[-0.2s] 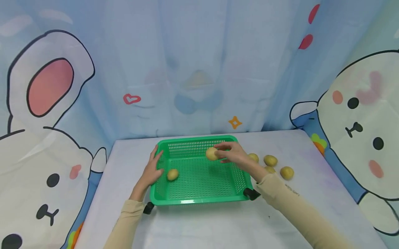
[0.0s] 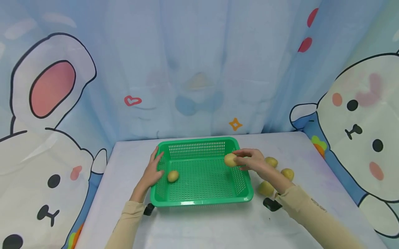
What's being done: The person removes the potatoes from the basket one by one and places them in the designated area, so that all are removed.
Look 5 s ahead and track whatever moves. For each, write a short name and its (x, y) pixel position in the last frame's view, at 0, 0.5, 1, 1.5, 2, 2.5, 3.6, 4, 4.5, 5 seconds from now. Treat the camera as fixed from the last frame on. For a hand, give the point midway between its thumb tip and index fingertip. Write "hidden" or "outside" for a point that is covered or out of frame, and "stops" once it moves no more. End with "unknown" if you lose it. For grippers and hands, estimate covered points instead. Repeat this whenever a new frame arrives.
yellow potato: (231, 160) (273, 183) (275, 204) (269, 217) stops
yellow potato: (173, 176) (173, 176) (173, 176) (173, 176) (173, 176) (173, 176) (173, 176) (173, 177) (175, 173) (192, 167)
right hand: (244, 155) (285, 178) (286, 197) (280, 208) (278, 206) (260, 169) (184, 166) (183, 171) (186, 168) (204, 163)

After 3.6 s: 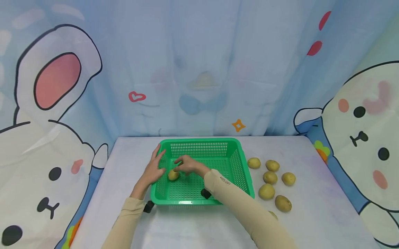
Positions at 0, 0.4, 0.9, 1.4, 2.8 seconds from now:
yellow potato: (174, 175) (173, 175) (176, 171) (193, 167) (302, 208)
right hand: (186, 165) (184, 169) (187, 167) (206, 163) (315, 202)

